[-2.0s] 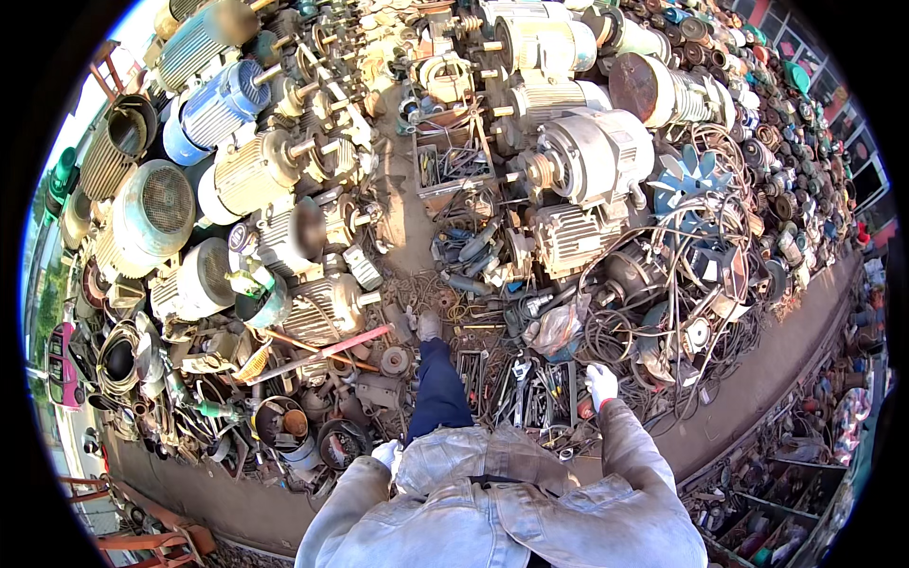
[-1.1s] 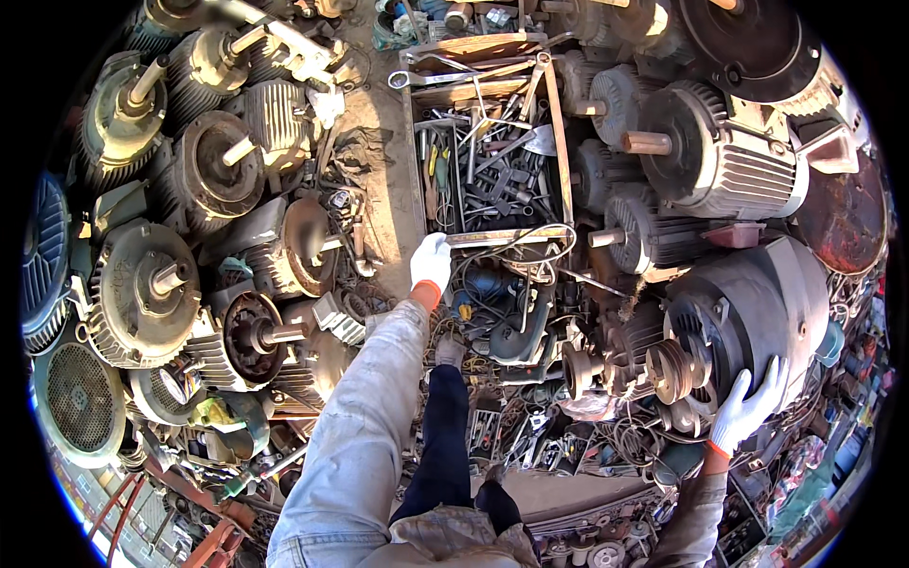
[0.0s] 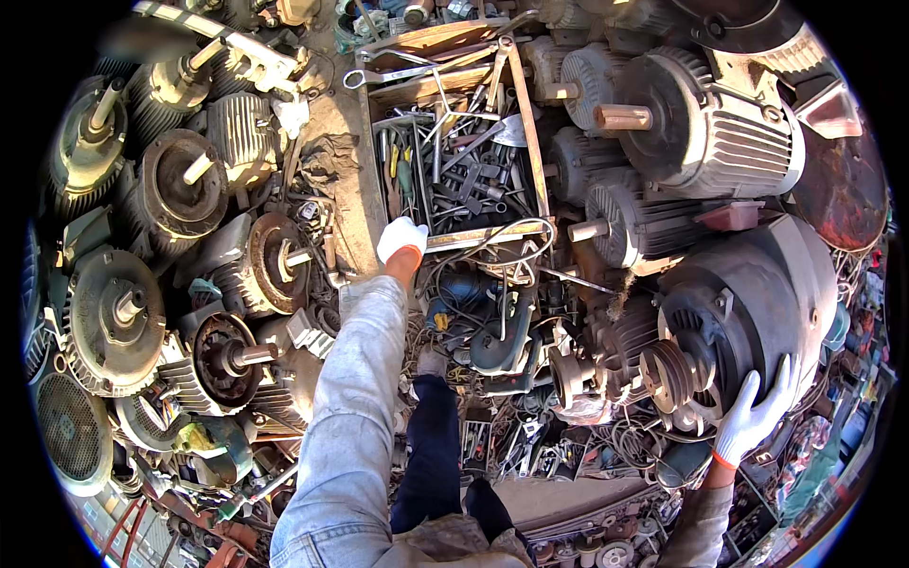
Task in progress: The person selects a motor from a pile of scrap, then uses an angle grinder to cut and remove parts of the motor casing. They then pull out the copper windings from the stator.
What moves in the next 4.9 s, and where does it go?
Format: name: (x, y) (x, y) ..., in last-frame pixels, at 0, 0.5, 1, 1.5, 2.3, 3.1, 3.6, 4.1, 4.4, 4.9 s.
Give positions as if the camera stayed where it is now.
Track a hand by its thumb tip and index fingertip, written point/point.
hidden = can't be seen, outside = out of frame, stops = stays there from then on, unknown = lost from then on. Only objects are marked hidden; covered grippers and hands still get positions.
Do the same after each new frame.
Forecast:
corded angle grinder with green disc: hidden hidden hidden hidden hidden hidden hidden (456, 331) (457, 338) (445, 370)
flat metal strip: hidden hidden hidden (407, 277) (488, 536) (445, 504) (430, 472) (444, 338) (449, 343) (431, 400)
left hand: (421, 227)/(412, 230) (407, 225)/(406, 225) (406, 214)/(399, 220) (394, 250)/(398, 263) (482, 539)/(487, 535) (424, 477)/(442, 493) (422, 426)/(427, 425) (449, 347)/(437, 332) (453, 344)/(445, 347) (446, 400)/(427, 409)
right hand: (761, 374)/(790, 358) (758, 384)/(787, 367) (760, 384)/(789, 367) (749, 370)/(779, 355) (482, 546)/(477, 538) (457, 520)/(455, 514) (482, 477)/(477, 469) (487, 446)/(488, 436) (497, 391)/(510, 377) (516, 379)/(522, 374)

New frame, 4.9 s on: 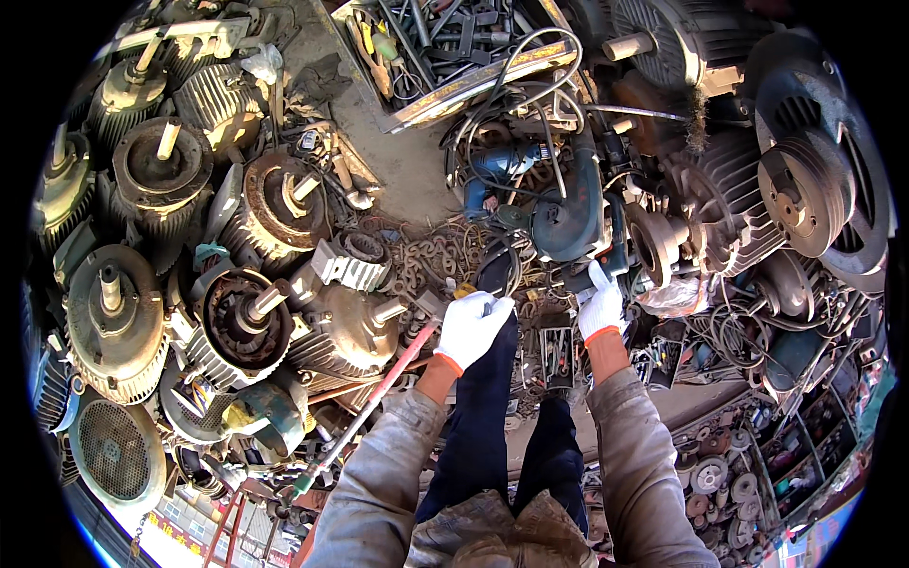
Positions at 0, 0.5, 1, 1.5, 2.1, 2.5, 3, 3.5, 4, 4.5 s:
corded angle grinder with green disc: (498, 261) (467, 382) outside outside outside outside outside (336, 562) (296, 547) (276, 536)
left hand: (507, 301)/(486, 317) (498, 451)/(478, 468) outside outside outside outside/(441, 567) outside/(388, 566) (340, 564)/(332, 554) (304, 548)/(302, 546) (281, 537)/(277, 529)
right hand: (591, 264)/(598, 258) (537, 332)/(507, 337) (570, 562)/(546, 539) outside outside outside outside outside/(333, 557) (299, 551)/(295, 543) (279, 538)/(270, 535)

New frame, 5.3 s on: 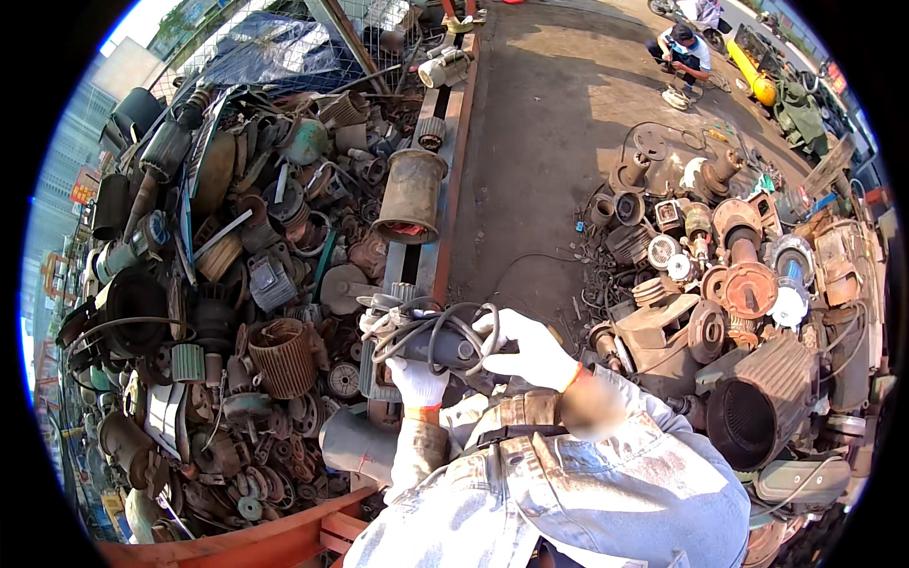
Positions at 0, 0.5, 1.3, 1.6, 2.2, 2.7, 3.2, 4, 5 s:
corded angle grinder with green disc: (423, 341) (450, 161) (462, 49) (480, 44) (511, 1) (523, 2) outside (534, 4) (521, 27)
left hand: (375, 350)/(405, 316) (393, 169)/(433, 143) (430, 67)/(448, 66) (451, 45)/(469, 46) (502, 10)/(509, 13) (520, 6)/(521, 5) outside (527, 0)/(537, 5) (512, 19)/(524, 27)
right hand: (488, 367)/(482, 346) (532, 193)/(533, 169) (547, 42)/(523, 39) (528, 47)/(522, 41) outside (541, 15)/outside (553, 1)/(549, 5) (556, 5)/outside (651, 13)/(647, 12)

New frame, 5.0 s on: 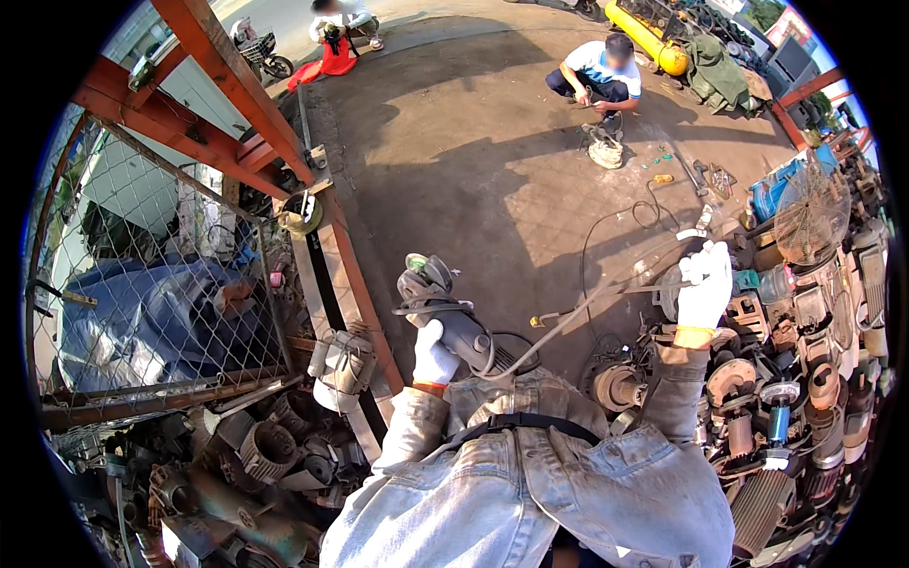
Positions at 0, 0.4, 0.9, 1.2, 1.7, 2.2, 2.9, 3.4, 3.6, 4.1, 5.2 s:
corded angle grinder with green disc: (452, 321) (408, 291) (430, 302) (446, 294) (514, 272) (590, 228) (613, 164) (602, 152) (587, 148) (569, 166) (557, 181)
left hand: (432, 321)/(449, 297) (360, 287)/(383, 256) (379, 289)/(416, 257) (408, 276)/(443, 256) (488, 237)/(525, 239) (580, 226)/(579, 215) (608, 143)/(624, 161) (604, 157)/(601, 160) (593, 161)/(591, 162) (572, 163)/(567, 167) (556, 175)/(555, 178)
right hand: (720, 255)/(709, 249) (648, 313)/(647, 306) (611, 317)/(614, 310) (575, 338)/(581, 313) (541, 308)/(537, 268) (637, 228)/(627, 227) (617, 183)/(609, 182) (602, 166)/(611, 157) (613, 166)/(612, 150) (620, 197)/(615, 200) (634, 213)/(644, 209)

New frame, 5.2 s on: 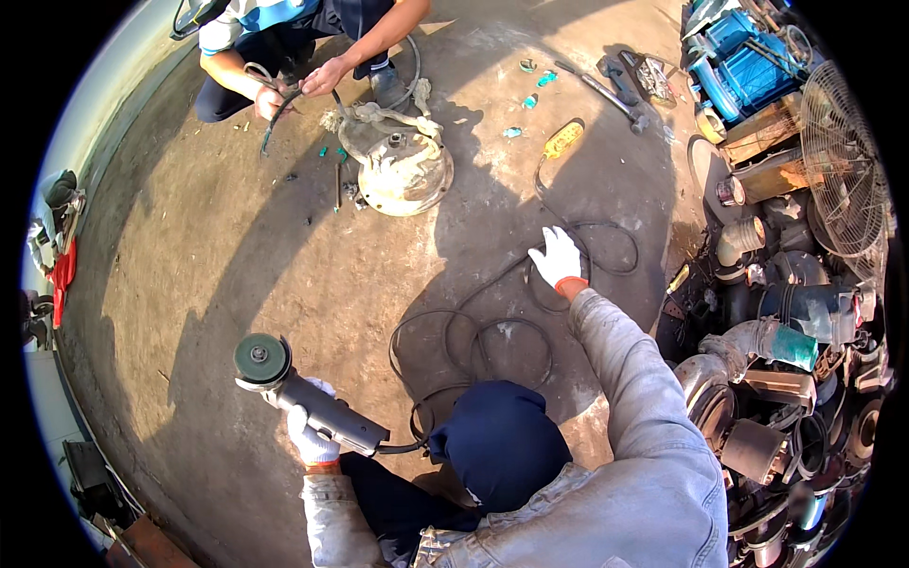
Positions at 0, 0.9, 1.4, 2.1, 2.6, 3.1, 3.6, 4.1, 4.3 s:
corded angle grinder with green disc: (310, 402) (310, 403) (260, 439) (268, 421) (284, 398) (283, 394) (298, 385) (316, 423) (321, 437)
left hand: (296, 408)/(307, 380) (297, 392)/(300, 391) (234, 435)/(248, 418) (239, 419)/(258, 400) (253, 400)/(268, 368) (255, 389)/(266, 368) (268, 376)/(287, 362) (296, 409)/(306, 400) (317, 423)/(312, 418)
right hand: (529, 252)/(545, 227) (524, 360)/(528, 337) (496, 393)/(493, 378) (586, 389)/(595, 384) (527, 434)/(538, 420) (563, 394)/(568, 388) (546, 406)/(543, 382) (498, 311)/(499, 288) (480, 271)/(484, 256)

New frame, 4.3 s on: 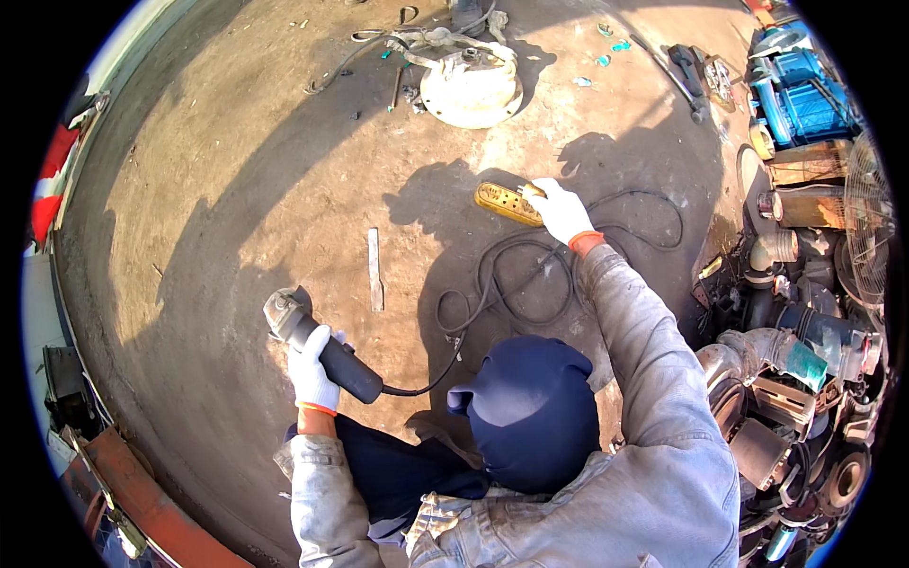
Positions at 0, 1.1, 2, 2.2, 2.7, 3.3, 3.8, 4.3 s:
corded angle grinder with green disc: (321, 348) (338, 327) (467, 253) (488, 248) (426, 215) (334, 214) (264, 334) (285, 366)
flat metal strip: (375, 268) (375, 268) (366, 269) (378, 250) (388, 250) (318, 312) (311, 379) (262, 405)
yellow power strip: (510, 204) (509, 205) (479, 218) stops
left hand: (320, 330)/(315, 325) (366, 331)/(339, 325) (406, 266)/(401, 267) (387, 266)/(376, 267) (397, 270)/(387, 270) (345, 311)/(320, 269) (325, 391)/(298, 379) (271, 403)/(274, 389)
right hand: (527, 198)/(531, 186) (535, 205)/(537, 199) (462, 261)/(454, 243) (485, 268)/(474, 239) (425, 224)/(409, 210) (299, 182)/(308, 189) (241, 341)/(251, 330) (280, 382)/(277, 366)

